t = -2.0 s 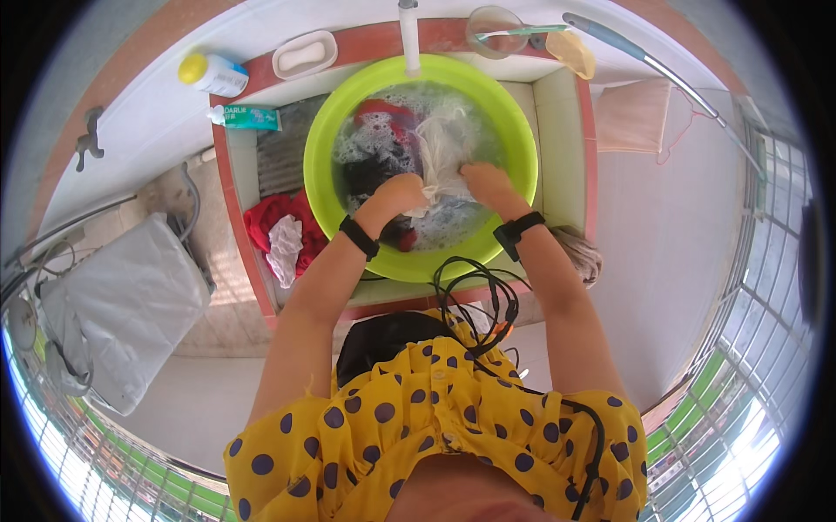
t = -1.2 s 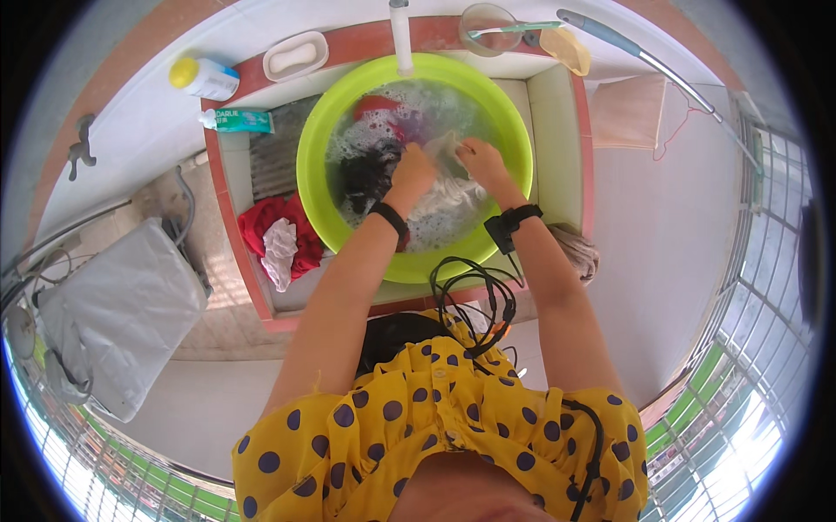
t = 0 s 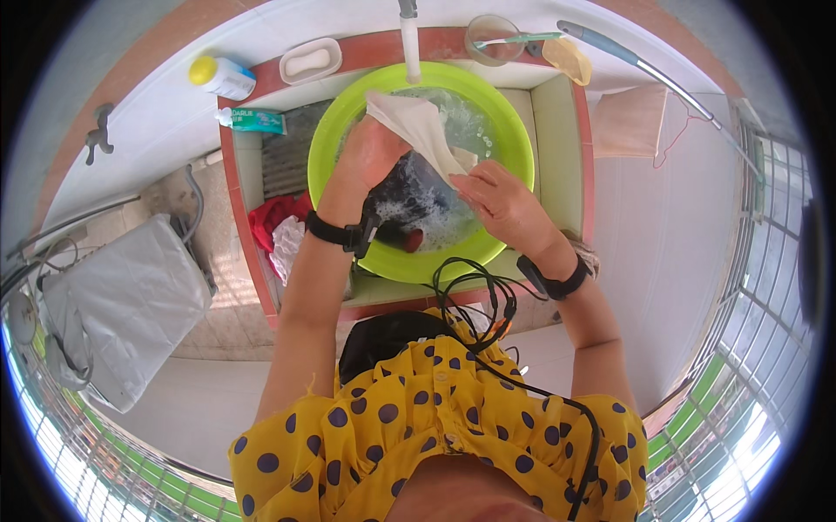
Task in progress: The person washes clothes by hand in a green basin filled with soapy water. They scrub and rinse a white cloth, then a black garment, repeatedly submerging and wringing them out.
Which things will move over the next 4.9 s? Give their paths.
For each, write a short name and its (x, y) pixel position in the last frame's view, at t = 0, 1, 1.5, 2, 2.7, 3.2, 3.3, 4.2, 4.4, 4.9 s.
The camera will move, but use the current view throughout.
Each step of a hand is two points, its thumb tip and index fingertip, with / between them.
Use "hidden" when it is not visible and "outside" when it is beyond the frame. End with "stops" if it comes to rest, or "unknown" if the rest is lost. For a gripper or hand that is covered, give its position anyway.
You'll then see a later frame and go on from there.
white cloth garment: (421, 133) (514, 158) (452, 157) (423, 190) (381, 169) (375, 150) (374, 152) (344, 172) stops
left hand: (389, 101)/(415, 103) (426, 192)/(431, 208) (377, 150)/(384, 149) (400, 203)/(402, 194) (338, 144)/(334, 123) (342, 123)/(371, 105) (334, 139)/(362, 117) (295, 168)/(329, 148) (306, 172)/(334, 148) (301, 168)/(328, 145)
right hand: (469, 196)/(458, 183) (589, 88)/(566, 93) (537, 128)/(528, 130) (443, 177)/(427, 172) (437, 209)/(437, 204) (408, 224)/(395, 220) (404, 219)/(386, 216) (318, 81)/(310, 58) (320, 79)/(320, 54) (299, 69)/(302, 49)

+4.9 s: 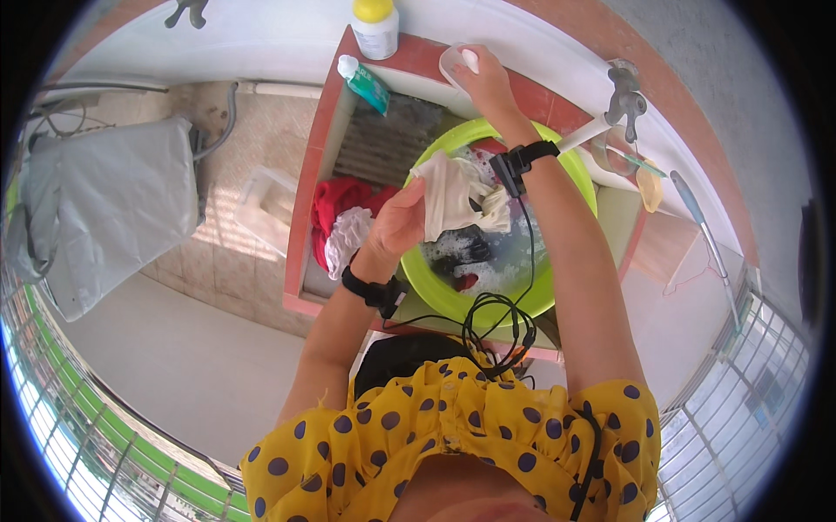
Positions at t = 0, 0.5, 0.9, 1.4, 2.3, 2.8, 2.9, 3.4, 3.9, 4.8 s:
white cloth garment: (457, 196) (464, 194) (484, 220) (494, 208) (480, 216) (489, 227) (498, 233) (478, 205) (489, 237) (454, 209)
white soap bar: (470, 60) (479, 153) (510, 160) (568, 194) (511, 184) (527, 207) (525, 206) (509, 203) (498, 147) (476, 68)
left hand: (419, 175)/(447, 162) (434, 160)/(484, 164) (453, 171)/(508, 193) (463, 192)/(464, 180) (480, 195)/(499, 195) (476, 210)/(490, 219) (492, 212)/(509, 220) (484, 196)/(499, 198) (498, 226)/(506, 234) (440, 188)/(467, 194)
right hand: (451, 69)/(462, 51) (464, 154)/(469, 133) (492, 156)/(499, 142) (539, 196)/(535, 189) (491, 178)/(500, 168) (514, 196)/(512, 190) (506, 201)/(501, 193) (496, 193)/(503, 178) (482, 197)/(480, 200) (470, 77)/(472, 55)

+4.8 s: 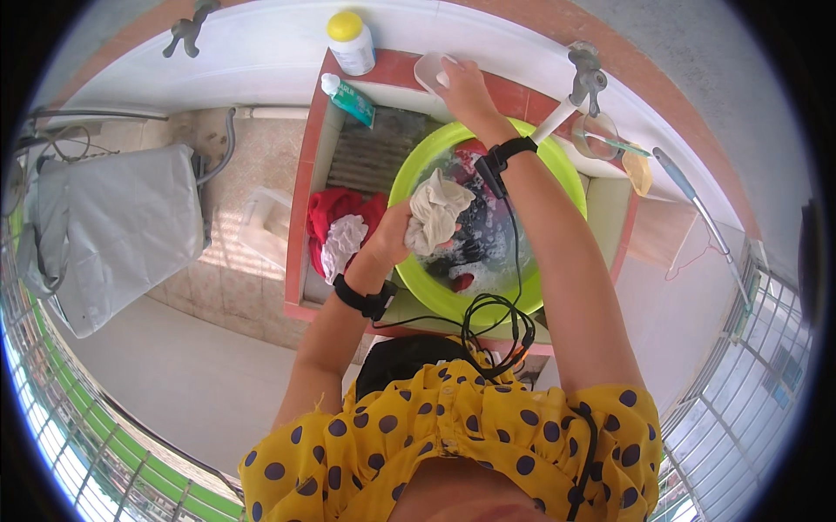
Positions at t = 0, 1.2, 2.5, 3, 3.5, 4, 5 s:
white cloth garment: (438, 209) (509, 233) (512, 229) (509, 224) (497, 237) (505, 216) (509, 225)
left hand: (423, 189)/(450, 193) (511, 212)/(516, 224) (512, 216)/(518, 226) (494, 200)/(504, 214) (507, 198)/(530, 219) (486, 192)/(500, 201) (509, 201)/(513, 216)
right hand: (444, 82)/(444, 62) (527, 194)/(531, 206) (522, 201)/(528, 206) (537, 193)/(532, 201) (526, 202)/(504, 205) (478, 219)/(488, 217) (529, 200)/(530, 200)

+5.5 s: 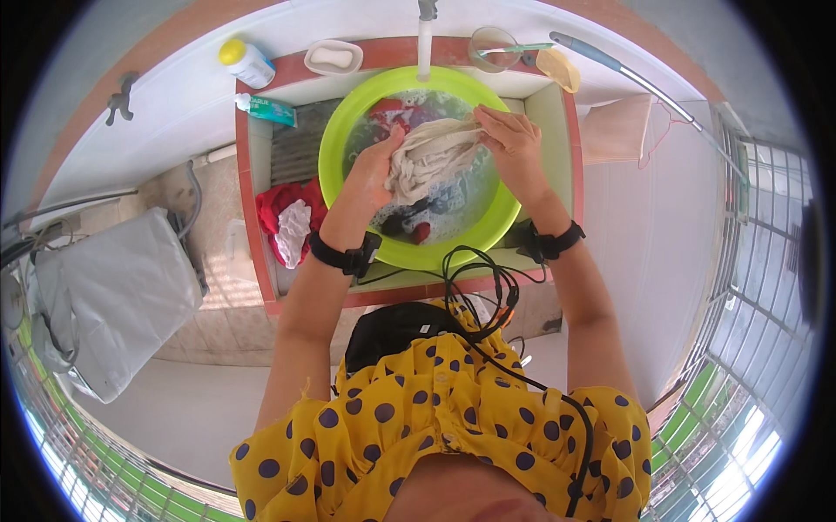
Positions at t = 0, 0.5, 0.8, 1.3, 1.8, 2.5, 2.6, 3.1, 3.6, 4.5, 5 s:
white cloth garment: (434, 157) (450, 152) (481, 149) (457, 154) (420, 145) (420, 136) (408, 146) (430, 172) (419, 157) (399, 172) (399, 168)
left hand: (397, 125)/(425, 135) (399, 165)/(380, 140) (405, 187)/(397, 159) (417, 153)/(400, 152) (313, 180)/(304, 176) (330, 174)/(336, 165) (324, 171)/(328, 150) (436, 151)/(416, 142) (378, 142)/(398, 138) (378, 163)/(387, 158) (388, 164)/(391, 159)
right hand: (484, 134)/(482, 116) (489, 109)/(476, 115) (495, 101)/(477, 105) (478, 118)/(468, 112) (522, 88)/(518, 73) (492, 79)/(486, 81) (492, 87)/(493, 89) (414, 115)/(424, 128) (446, 116)/(427, 125) (443, 126)/(449, 130) (441, 131)/(432, 130)

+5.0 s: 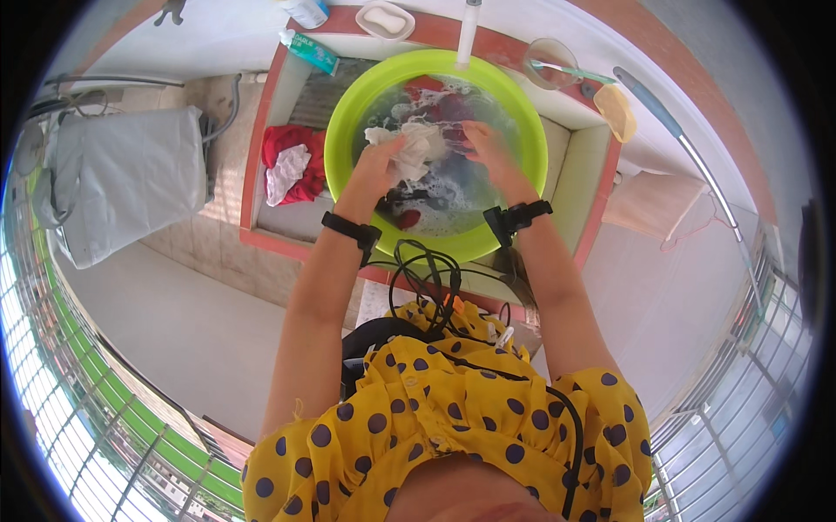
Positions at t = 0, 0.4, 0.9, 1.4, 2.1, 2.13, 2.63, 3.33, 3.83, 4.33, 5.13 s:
white cloth garment: (413, 149) (400, 151) (408, 161) (432, 155) (415, 127) (414, 125) (446, 150) (464, 166) (460, 158) (460, 174) (463, 156)
left hand: (403, 140)/(410, 137) (415, 156)/(417, 141) (391, 130)/(409, 139) (410, 134)/(419, 130) (417, 117)/(438, 121) (419, 118)/(439, 123) (444, 145)/(430, 142) (412, 170)/(409, 168) (422, 175)/(423, 172) (416, 170)/(419, 169) (432, 169)/(432, 172)
right hand: (467, 128)/(462, 124) (436, 142)/(416, 142) (444, 141)/(427, 143) (439, 124)/(434, 124) (409, 130)/(413, 108) (411, 128)/(415, 109) (452, 115)/(441, 127) (480, 169)/(482, 169) (480, 143)/(482, 130) (475, 166)/(474, 161) (473, 179)/(469, 173)

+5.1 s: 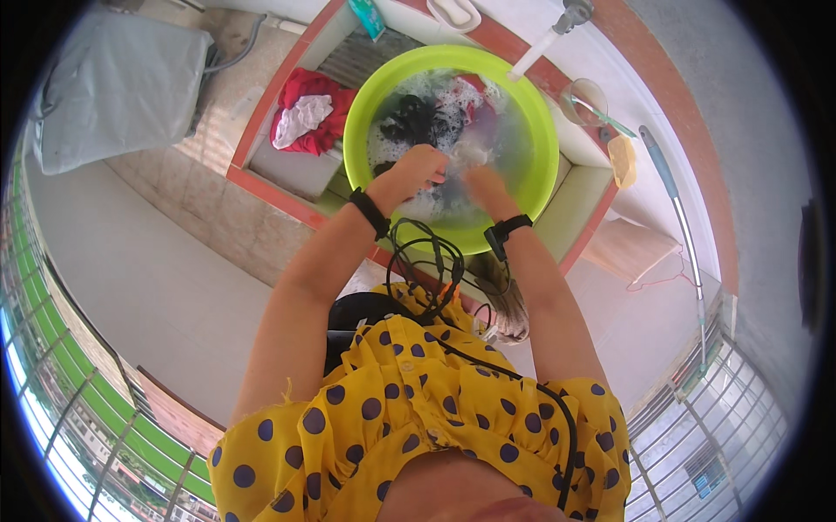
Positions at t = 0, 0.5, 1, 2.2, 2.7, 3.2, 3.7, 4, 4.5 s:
white cloth garment: (470, 157) (481, 160) (491, 157) (480, 149) (469, 108) (462, 119) (426, 144) (299, 96) (279, 114)
left hand: (448, 160)/(444, 163) (480, 143)/(496, 143) (477, 139)/(495, 146) (468, 110)/(496, 136) (463, 94)/(475, 105) (457, 115)/(440, 122) (432, 131)/(421, 150) (306, 99)/(286, 101) (287, 124)/(262, 104)
right hand: (474, 181)/(471, 174) (507, 150)/(507, 146) (552, 124)/(539, 120) (477, 131)/(482, 113) (462, 91)/(466, 90) (474, 97)/(460, 106) (456, 114)/(427, 123) (471, 119)/(451, 126) (424, 146)/(410, 127)

